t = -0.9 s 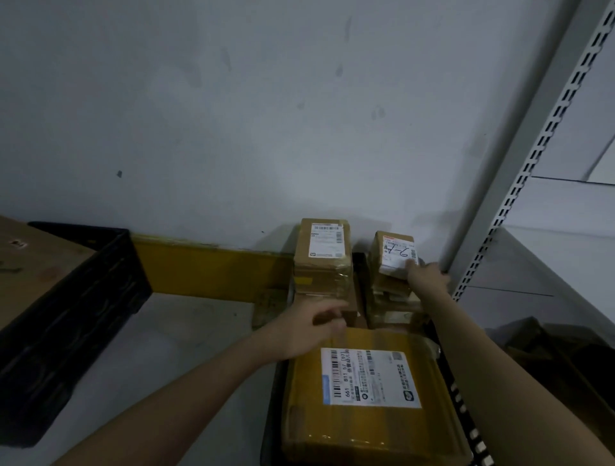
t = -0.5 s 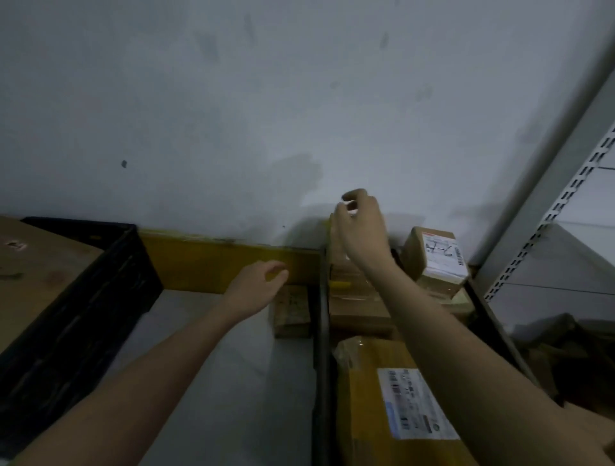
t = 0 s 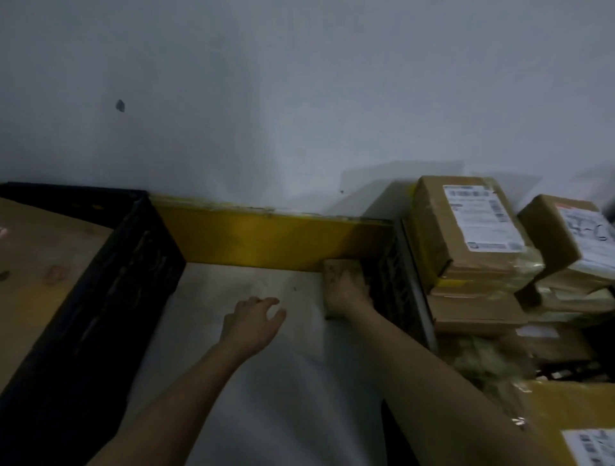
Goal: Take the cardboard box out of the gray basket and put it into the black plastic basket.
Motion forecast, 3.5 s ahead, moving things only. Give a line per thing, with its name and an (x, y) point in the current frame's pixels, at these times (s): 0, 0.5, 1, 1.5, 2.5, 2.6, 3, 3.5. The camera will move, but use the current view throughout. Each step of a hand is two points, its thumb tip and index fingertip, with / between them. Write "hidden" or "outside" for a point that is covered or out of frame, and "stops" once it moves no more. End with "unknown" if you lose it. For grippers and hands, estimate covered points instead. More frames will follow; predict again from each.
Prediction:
small taped cardboard box with pale yellowish label: (342, 285) (339, 288) (294, 295) (320, 315) outside outside (583, 332) (608, 340)
left hand: (284, 308)/(277, 298) (278, 321)/(273, 312) (251, 280)/(258, 286) (265, 284)/(269, 281) outside outside outside outside
right hand: (327, 285)/(334, 279) (328, 299)/(347, 278) (326, 290)/(299, 297) (372, 298)/(322, 305) outside outside outside outside

